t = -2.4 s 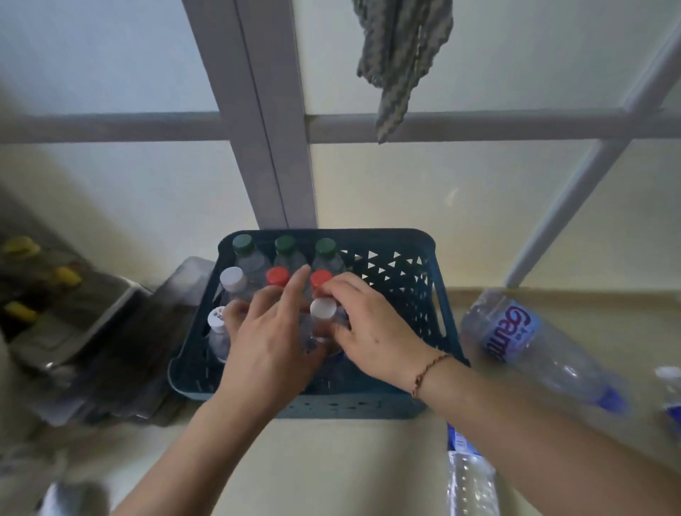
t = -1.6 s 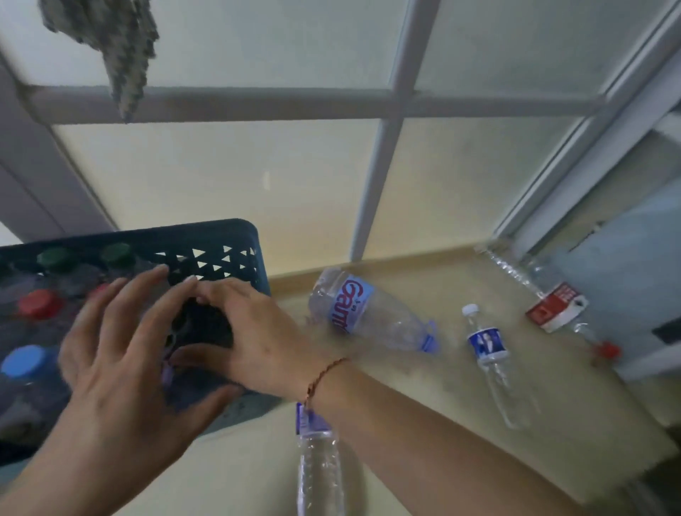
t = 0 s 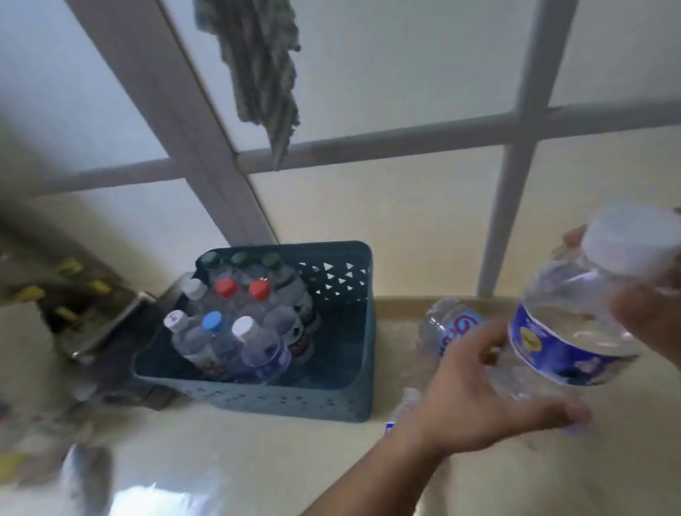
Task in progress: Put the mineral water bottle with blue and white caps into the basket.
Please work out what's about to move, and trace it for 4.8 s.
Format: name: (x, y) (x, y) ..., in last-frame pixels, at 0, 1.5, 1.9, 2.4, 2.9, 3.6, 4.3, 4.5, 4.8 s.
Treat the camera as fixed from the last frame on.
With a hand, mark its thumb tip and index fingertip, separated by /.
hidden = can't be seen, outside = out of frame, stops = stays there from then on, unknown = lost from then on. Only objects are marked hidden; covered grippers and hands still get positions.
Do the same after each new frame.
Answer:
small white-capped bottle with blue picture label: (569, 338) (120, 329) (156, 352) (185, 360) (194, 362) stops
small clear bottle with blue cap: (226, 346) (226, 346) (226, 346) (226, 346) (226, 346) (312, 353) (321, 355) (321, 354) (310, 341)
left hand: (566, 407)/(550, 346) (146, 308)/(161, 299) (158, 321)/(163, 303) (163, 317)/(167, 302) (169, 314)/(176, 298) (309, 373)/(320, 356) (307, 371)/(331, 341) (308, 369)/(326, 341) (310, 353)/(308, 336)

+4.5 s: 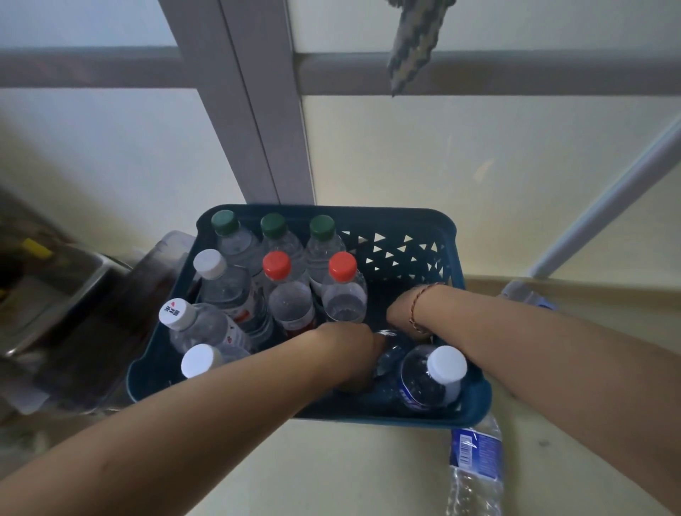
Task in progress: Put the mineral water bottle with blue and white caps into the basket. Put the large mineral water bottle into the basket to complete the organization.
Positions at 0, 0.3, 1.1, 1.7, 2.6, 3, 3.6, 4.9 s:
small clear bottle with blue cap: (385, 351) (386, 340) (305, 362) (285, 346) (298, 341) (297, 343) (298, 344) hidden
small white-capped bottle with dark blue label: (428, 379) (428, 379) (428, 379) (428, 379) (344, 377) (336, 376) (341, 370) (341, 370)
left hand: (370, 369)/(382, 332) (382, 354)/(369, 329) (310, 367)/(268, 346) (279, 350)/(255, 355) (312, 328)/(306, 300) (314, 334)/(309, 301) (325, 329)/(316, 300) outside
right hand: (419, 332)/(409, 328) (414, 329)/(421, 317) (296, 347)/(302, 327) (269, 336)/(262, 312) (328, 371)/(317, 340) (306, 395)/(305, 336) (324, 309)/(342, 270) outside

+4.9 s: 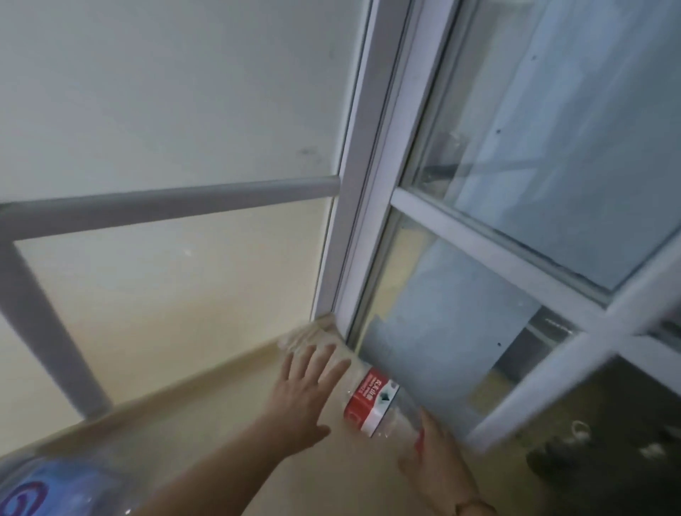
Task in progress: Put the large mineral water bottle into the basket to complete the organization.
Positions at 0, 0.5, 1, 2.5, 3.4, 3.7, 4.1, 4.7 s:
large bottle with red cap and handle: (362, 396) hidden hidden outside outside outside outside outside

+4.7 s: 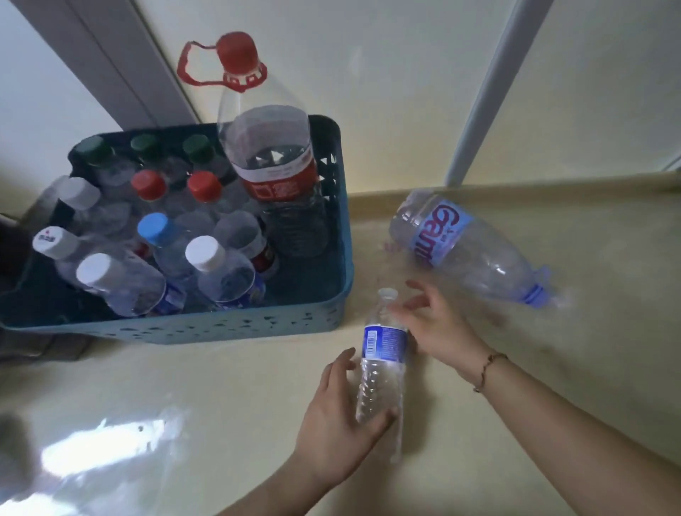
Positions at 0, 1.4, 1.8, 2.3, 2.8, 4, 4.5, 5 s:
slim ribbed bottle with blue label: (382, 372) (252, 233) (256, 256) (255, 261) (258, 250) (250, 227) stops
large Ganten bottle with blue cap: (468, 250) (468, 250) (468, 250) (468, 250) (468, 250) (580, 165) (220, 135) (170, 179)
left hand: (398, 413)/(359, 346) (255, 233)/(218, 132) (248, 237)/(215, 121) (236, 277)/(212, 161) (258, 277)/(250, 186) (576, 236)/(500, 114) (262, 263)/(230, 136) (229, 272)/(221, 213)
right hand: (383, 306)/(400, 284) (230, 220)/(209, 164) (240, 233)/(217, 186) (266, 238)/(218, 200) (249, 243)/(233, 184) unknown

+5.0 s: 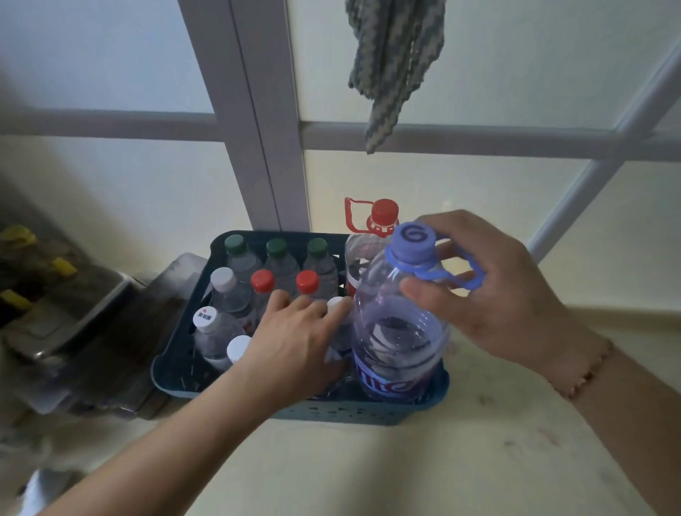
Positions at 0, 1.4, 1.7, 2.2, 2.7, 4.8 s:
dark teal plastic basket: (303, 330) (303, 330) (303, 330) (303, 330) (303, 330) (484, 336)
small white-capped bottle with blue picture label: (248, 360) (248, 360) (248, 360) (248, 364) (247, 369) (424, 384)
small clear bottle with blue cap: (289, 335) (289, 335) (289, 335) (289, 335) (289, 335) (460, 358)
small white-capped bottle with dark blue label: (325, 373) (325, 373) (325, 373) (325, 373) (323, 370) (504, 393)
large bottle with red cap and handle: (369, 264) (369, 264) (369, 264) (369, 264) (369, 264) (565, 277)
slim ribbed bottle with blue label: (339, 328) (339, 328) (339, 328) (339, 328) (339, 328) (511, 335)
large Ganten bottle with blue cap: (401, 325) (403, 358) (405, 359) (366, 356) (366, 356) (603, 370)
left hand: (343, 364)/(342, 314) (399, 384)/(390, 323) (389, 394)/(390, 322) (307, 364)/(295, 319) (237, 373)/(243, 352) (361, 275)/(370, 301)
right hand: (406, 277)/(403, 231) (387, 356)/(390, 327) (395, 356)/(384, 327) (342, 352)/(342, 306) (305, 365)/(325, 335) (597, 292)/(593, 316)

